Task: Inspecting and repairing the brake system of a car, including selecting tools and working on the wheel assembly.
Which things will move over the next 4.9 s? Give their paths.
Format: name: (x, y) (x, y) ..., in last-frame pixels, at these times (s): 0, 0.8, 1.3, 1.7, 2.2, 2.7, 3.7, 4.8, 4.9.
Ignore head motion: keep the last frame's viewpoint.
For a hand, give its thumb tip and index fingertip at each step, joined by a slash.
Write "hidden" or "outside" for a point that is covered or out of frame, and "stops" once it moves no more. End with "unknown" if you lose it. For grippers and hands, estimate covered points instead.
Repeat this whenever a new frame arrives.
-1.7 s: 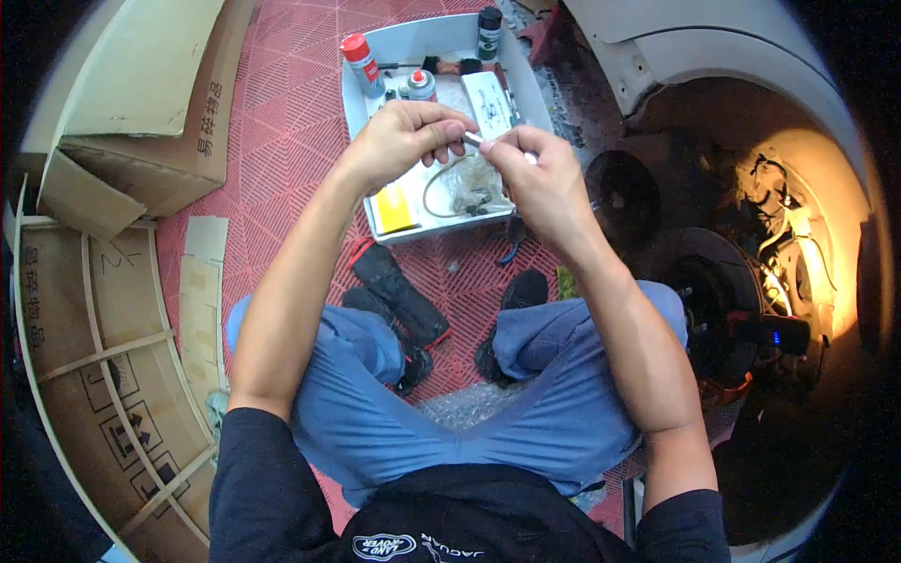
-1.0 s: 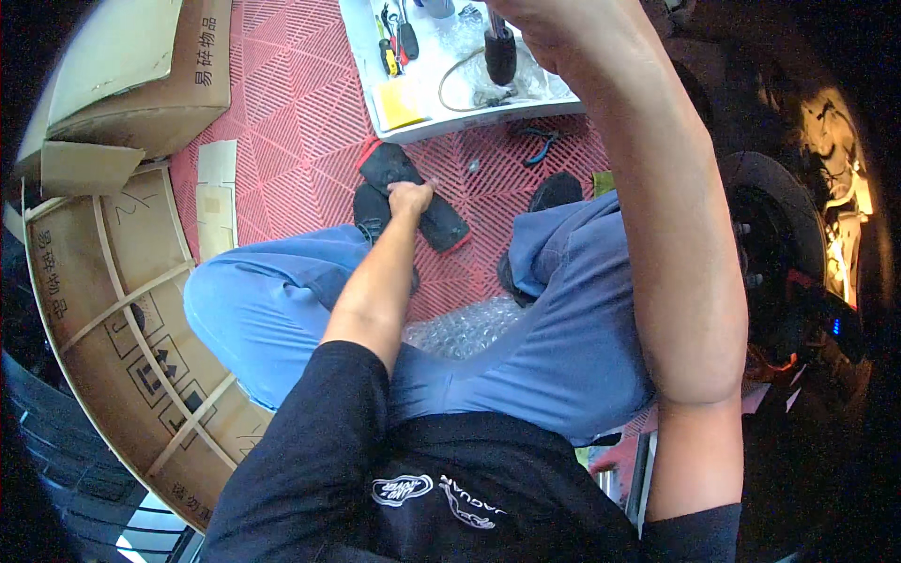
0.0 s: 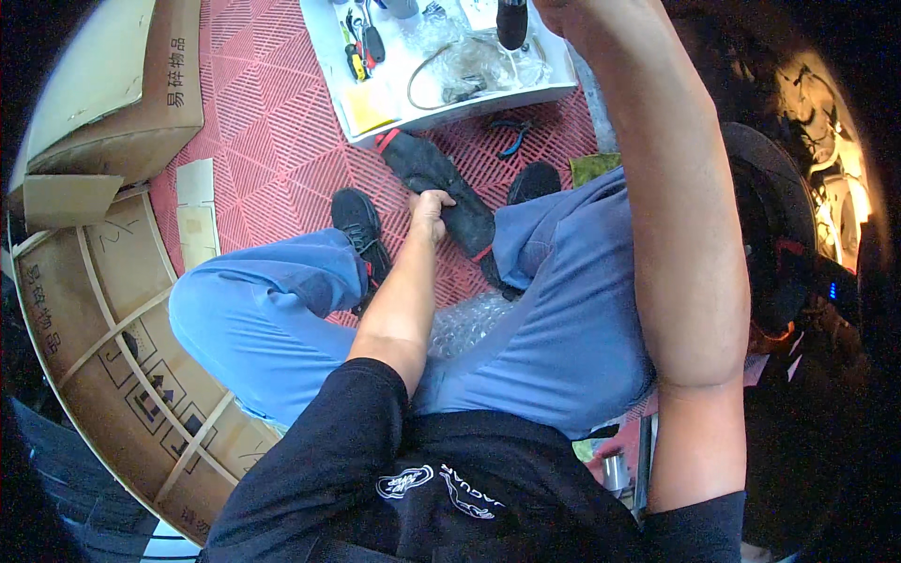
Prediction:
ratchet with black handle: (512, 8) (499, 24) (525, 39) (529, 47) (534, 57) (515, 25) (534, 31) outside outside
black wrench roll with red trim: (438, 193) (431, 202) (431, 209) (446, 203) (462, 199) (450, 200) (430, 214) stops
left hand: (451, 199)/(444, 182) (447, 218)/(430, 203) (438, 219)/(425, 216) (445, 218)/(434, 219) (451, 207)/(439, 203) (461, 213)/(440, 191) (443, 223)/(424, 228) (458, 206)/(453, 195) (465, 206)/(461, 192)

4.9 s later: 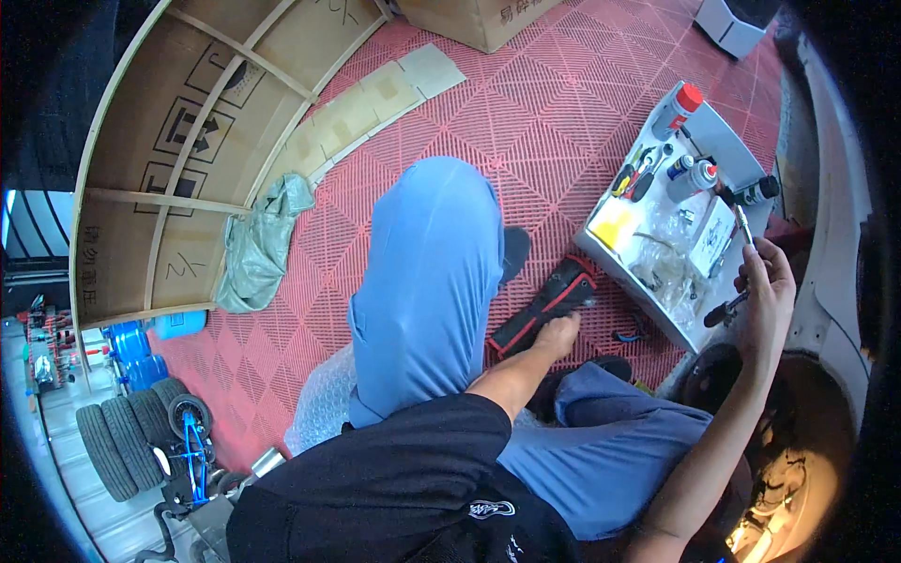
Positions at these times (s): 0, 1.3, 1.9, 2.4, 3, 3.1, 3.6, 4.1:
ratchet with black handle: (746, 281) (762, 328) (730, 347) (721, 338) (722, 345) (724, 344) (660, 327) (621, 318)
black wrench roll with red trim: (545, 307) (543, 303) (546, 302) (549, 313) (553, 320) (553, 314) (552, 318) (563, 312)
left hand: (565, 330)/(571, 320) (541, 304)/(539, 285) (544, 304)/(539, 286) (546, 327)/(540, 315) (547, 306)/(541, 280) (547, 306)/(533, 273) (540, 312)/(530, 283) (567, 316)/(542, 290)
right hand: (751, 245)/(749, 241) (771, 270)/(772, 264) (680, 290)/(682, 282) (695, 282)/(694, 264) (703, 274)/(695, 269) (696, 252)/(687, 248) (591, 336)/(589, 324) (600, 334)/(614, 325)

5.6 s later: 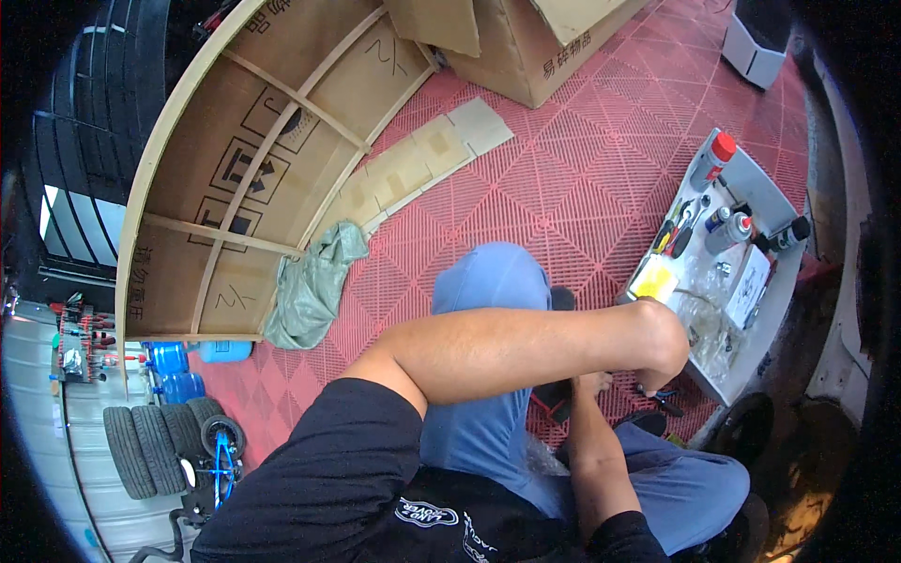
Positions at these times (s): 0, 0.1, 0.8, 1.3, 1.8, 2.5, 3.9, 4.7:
black wrench roll with red trim: (558, 394) (559, 396) (601, 397) (624, 346) (657, 275) (495, 157) (499, 162) (490, 177)
left hand: (643, 390)/(646, 368) (646, 396)/(653, 374) (667, 362)/(683, 330) (664, 295)/(666, 261) (684, 121)/(652, 95) (467, 131)/(497, 150) (502, 131)/(517, 152) (497, 170)/(502, 166)
right hand: (570, 352)/(607, 352) (574, 372)/(596, 382) (602, 366)/(618, 351) (603, 349)/(620, 328) (666, 248)/(680, 212) (470, 146)/(477, 126) (491, 157)/(496, 141) (500, 171)/(507, 163)

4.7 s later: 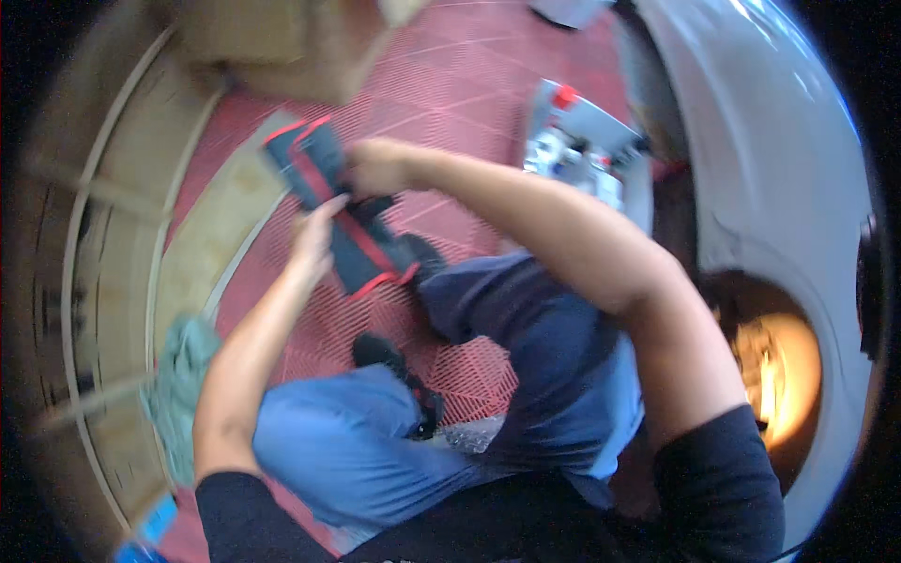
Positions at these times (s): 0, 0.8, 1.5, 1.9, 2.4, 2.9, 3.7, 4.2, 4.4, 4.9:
black wrench roll with red trim: (338, 208) (309, 206) (361, 183) (400, 246) (399, 264) (420, 272) (425, 263) (460, 245) (462, 243) (438, 251)
left hand: (344, 198)/(343, 190) (320, 198)/(322, 189) (380, 167)/(379, 154) (421, 232)/(416, 228) (422, 256)/(414, 243) (430, 267)/(411, 254) (380, 276)/(369, 255) (455, 276)/(458, 252) (466, 276)/(460, 252) (400, 272)/(387, 259)
right hand: (352, 199)/(353, 186) (344, 187)/(349, 172) (387, 196)/(405, 148) (428, 237)/(439, 231) (449, 271)/(444, 265) (503, 272)/(497, 270) (545, 236)/(539, 244) (551, 211)/(553, 217) (554, 202)/(558, 208) (549, 198)/(559, 204)

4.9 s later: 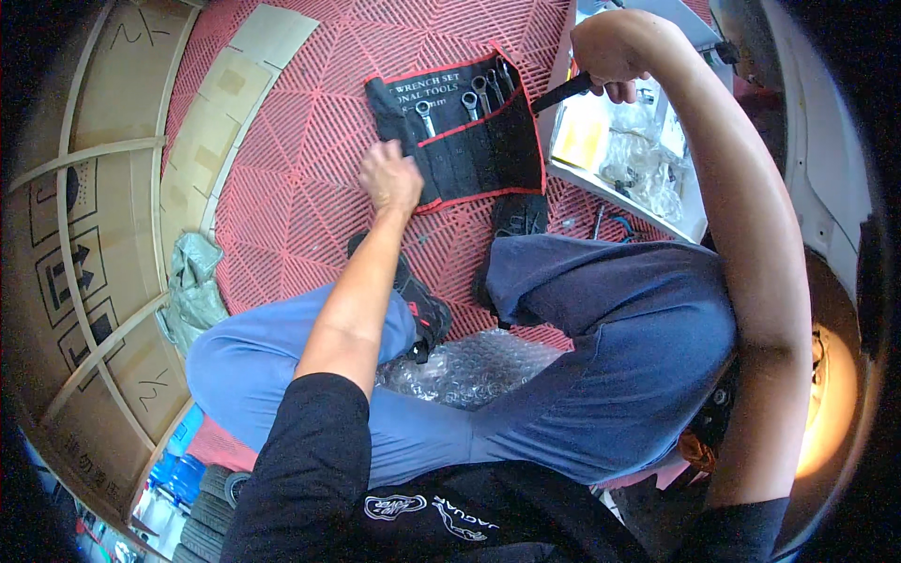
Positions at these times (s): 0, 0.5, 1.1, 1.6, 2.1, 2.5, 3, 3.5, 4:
black wrench roll with red trim: (458, 135) (444, 142) (418, 145) (423, 144) stops
left hand: (411, 159)/(394, 145) (357, 188)/(343, 182) (347, 190)/(326, 183) (367, 151)/(367, 117) (351, 145)/(355, 128) (376, 153)/(365, 142) (389, 145)/(372, 142) (381, 142)/(368, 143) (378, 152)/(372, 145)
right hand: (601, 79)/(616, 90) (593, 85)/(597, 89) (511, 125)/(509, 132) (557, 122)/(558, 133) (566, 115)/(576, 122) (567, 116)/(568, 120) (588, 128)/(586, 127) stops

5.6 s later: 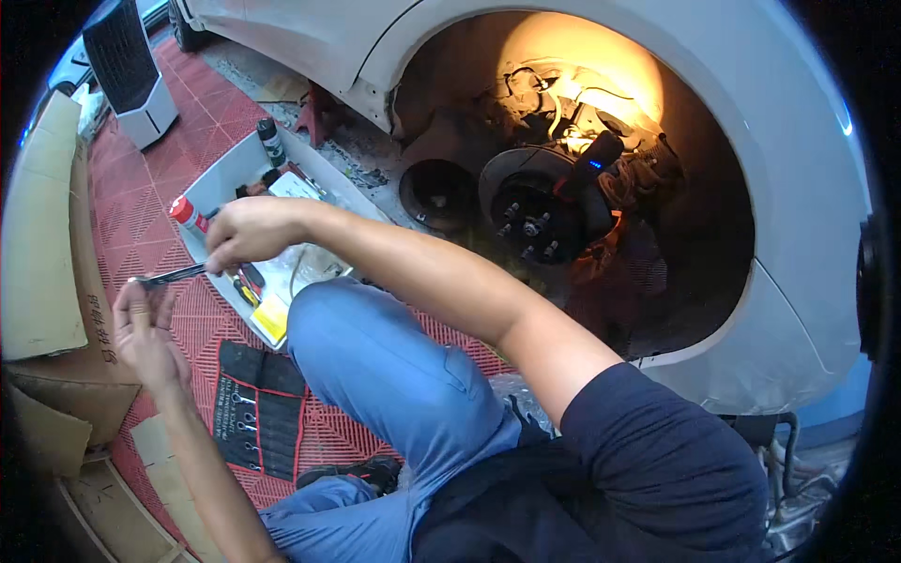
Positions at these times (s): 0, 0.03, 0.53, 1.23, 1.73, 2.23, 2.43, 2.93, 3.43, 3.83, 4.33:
silver ratcheting combination wrench: (175, 276) (184, 271) (169, 325) (173, 371) (191, 399) (207, 429) (193, 428) (160, 417) (172, 374) (181, 382) (185, 385)
left hand: (133, 292)/(135, 283) (142, 286)/(145, 278) (163, 360)/(164, 354) (132, 415)/(138, 409) (153, 416)/(157, 412) (193, 451)/(191, 444) (180, 443)/(177, 436) (139, 427)/(142, 416) (132, 410)/(141, 405) (157, 427)/(156, 421) (168, 424)/(165, 419)
right hand: (206, 276)/(219, 274) (221, 266)/(233, 265) (154, 297)/(169, 289) (177, 387)/(190, 379) (228, 405)/(226, 398) (209, 407)/(212, 396) (207, 413)/(210, 404) (193, 404)/(196, 399) (179, 396)/(190, 380) (188, 399)/(198, 379) (193, 389)/(199, 368)

